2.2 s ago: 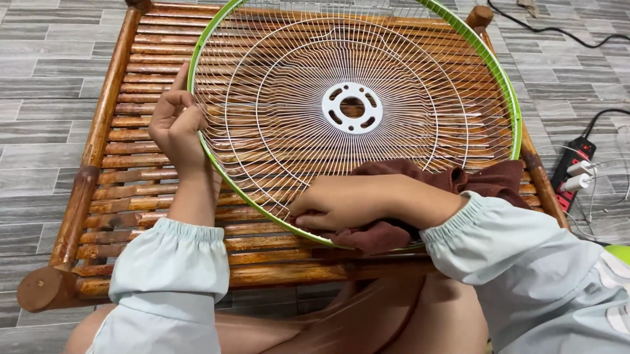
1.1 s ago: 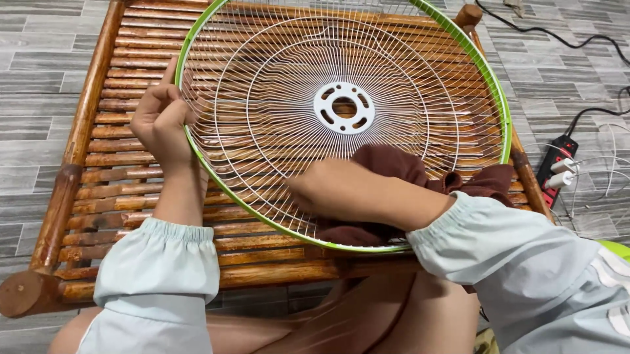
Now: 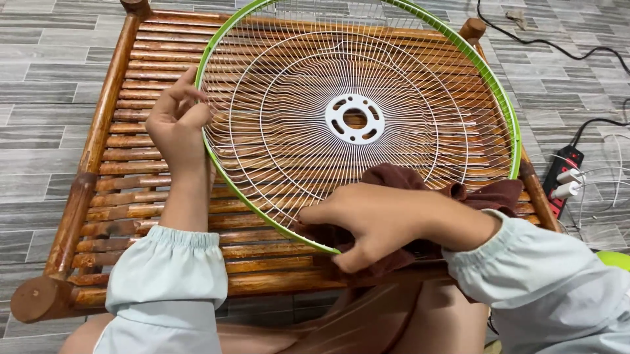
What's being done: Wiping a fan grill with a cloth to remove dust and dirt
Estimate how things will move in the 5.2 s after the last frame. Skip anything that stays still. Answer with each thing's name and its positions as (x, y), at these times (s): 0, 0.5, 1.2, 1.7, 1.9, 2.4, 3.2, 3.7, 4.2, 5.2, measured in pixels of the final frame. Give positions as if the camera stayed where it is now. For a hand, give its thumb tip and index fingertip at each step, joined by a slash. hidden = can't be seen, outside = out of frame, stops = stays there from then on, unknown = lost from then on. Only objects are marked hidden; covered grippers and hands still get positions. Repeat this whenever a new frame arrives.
dark maroon cloth: (423, 202) (383, 209) (360, 237) (358, 240) (362, 238) (366, 232) (386, 200) (376, 229) (393, 180) (386, 184)
left hand: (208, 111)/(205, 100) (206, 121)/(191, 71) (202, 124)/(183, 70) (203, 125)/(177, 67) (203, 122)/(180, 69) (202, 123)/(184, 73) (206, 125)/(192, 79) (207, 122)/(199, 72) (212, 120)/(204, 76) (211, 126)/(206, 78)
right hand: (343, 261)/(316, 237) (274, 216)/(254, 207) (267, 217)/(258, 218) (269, 214)/(266, 216) (280, 221)/(261, 221) (286, 222)/(259, 214) (293, 191)/(298, 181) (290, 212)/(283, 217) (368, 86)/(375, 89) (330, 101)/(338, 97)

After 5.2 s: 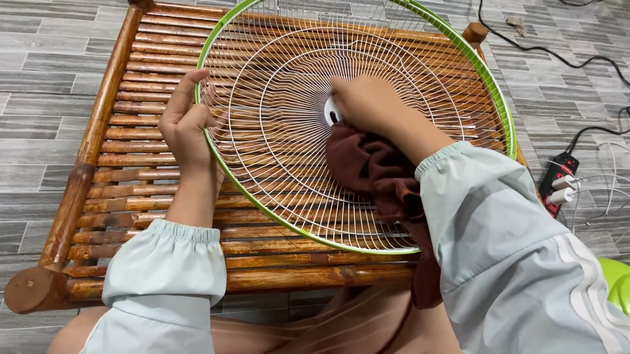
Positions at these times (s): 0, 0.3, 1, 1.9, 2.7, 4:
dark maroon cloth: (386, 182) (383, 181) (395, 194) (380, 195) (381, 192) (381, 182)
left hand: (210, 121)/(205, 73) (210, 121)/(199, 68) (211, 123)/(201, 75) (212, 124)/(203, 75) (215, 125)/(205, 77) (420, 134)/(422, 96)
right hand: (331, 98)/(338, 94) (331, 101)/(330, 94) (354, 130)/(353, 129) (326, 128)/(324, 128) (317, 136)/(311, 134) (330, 130)/(325, 131)

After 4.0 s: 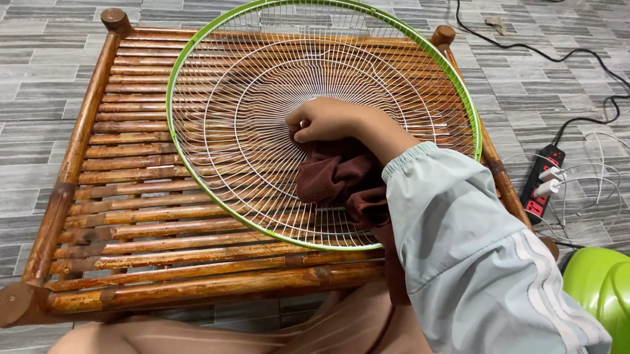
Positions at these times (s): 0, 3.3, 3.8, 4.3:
dark maroon cloth: (352, 187) (340, 182) (340, 180) (341, 186)

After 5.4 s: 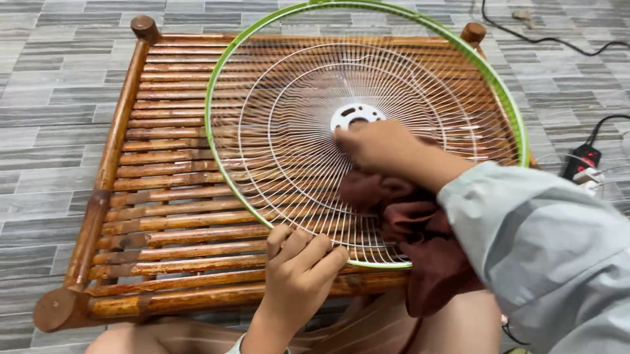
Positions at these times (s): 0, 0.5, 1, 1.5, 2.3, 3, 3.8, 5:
round white wire fan grill with green rim: (359, 126) (358, 126) (362, 128) (365, 128) (361, 131) (361, 132) (387, 149) (387, 149)
dark maroon cloth: (413, 231) (417, 233) (449, 233) (446, 232) (462, 230) outside (432, 256) (387, 266)
left hand: (344, 248)/(345, 255) (327, 256)/(330, 239) (316, 251)/(315, 245) (328, 242)/(314, 252) (310, 245)/(313, 251) (309, 238)/(312, 241) (371, 282)/(355, 213) (359, 162)/(336, 160)
right hand: (347, 148)/(350, 138) (348, 168)/(338, 169) (345, 292)/(355, 281) (335, 267)/(347, 254) (391, 261)/(397, 249) outside (467, 201)/(451, 169) (468, 208)/(441, 193)

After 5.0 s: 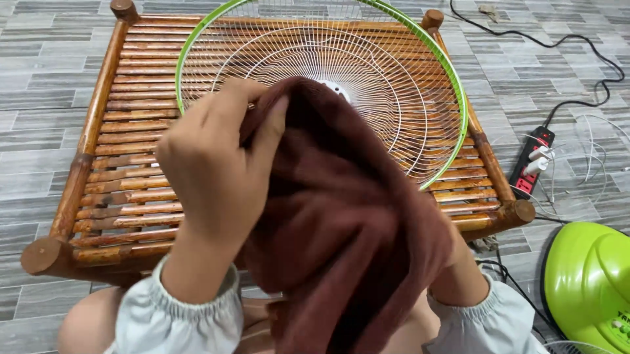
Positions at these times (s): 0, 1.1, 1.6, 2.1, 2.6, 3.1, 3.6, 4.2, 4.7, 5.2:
round white wire fan grill with green rim: (324, 100) (315, 99) (317, 99) (311, 105) (314, 106) (314, 109) (316, 109) (316, 112) (316, 114) (319, 115)
dark maroon cloth: (340, 216) (356, 234) (369, 241) (367, 246) (347, 250) (329, 248) (375, 243) (379, 244) (377, 243) (356, 246)
left hand: (286, 99)/(269, 98) (297, 205)/(283, 205) (305, 206)/(287, 211) (291, 210)/(269, 213) (287, 209)/(265, 212) (267, 223)/(263, 214) (283, 223)/(263, 218) (276, 223)/(256, 216) (268, 221)/(254, 217) (262, 222)/(246, 214)
right hand: (422, 174)/(399, 163) (332, 220)/(332, 203) (350, 210)/(358, 212) (366, 225)/(359, 208) (323, 219)/(324, 216) (313, 221)/(316, 218) (384, 227)/(379, 215) (405, 219)/(398, 207) (402, 218)/(395, 207) (361, 230)/(358, 218)

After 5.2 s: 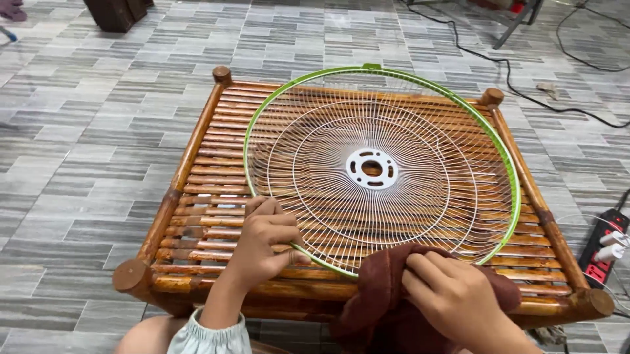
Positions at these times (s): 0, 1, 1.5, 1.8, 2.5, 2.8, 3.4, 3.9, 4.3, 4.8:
round white wire fan grill with green rim: (373, 168) (381, 168) (372, 163) (371, 160) (366, 162) (370, 163) (344, 162) (344, 162) (349, 163) (365, 161)
dark maroon cloth: (404, 300) (380, 294) (382, 296) (408, 296) (394, 301) (419, 298) (356, 300) (339, 283) (366, 300) (391, 301)
left hand: (315, 265)/(300, 255) (321, 254)/(326, 247) (327, 254)/(320, 246) (327, 256)/(321, 247) (323, 260)/(315, 249) (314, 258)/(310, 245) (280, 250)/(278, 239) (277, 253)/(275, 242) (277, 250)/(273, 233) (318, 266)/(315, 250)
right hand: (409, 284)/(407, 271) (389, 277)/(385, 266) (405, 273)/(400, 260) (419, 268)/(416, 260) (415, 271)/(415, 262) (439, 269)/(434, 261) (378, 269)/(379, 259) (329, 262)/(331, 263) (385, 271)/(387, 260) (395, 273)/(398, 268)

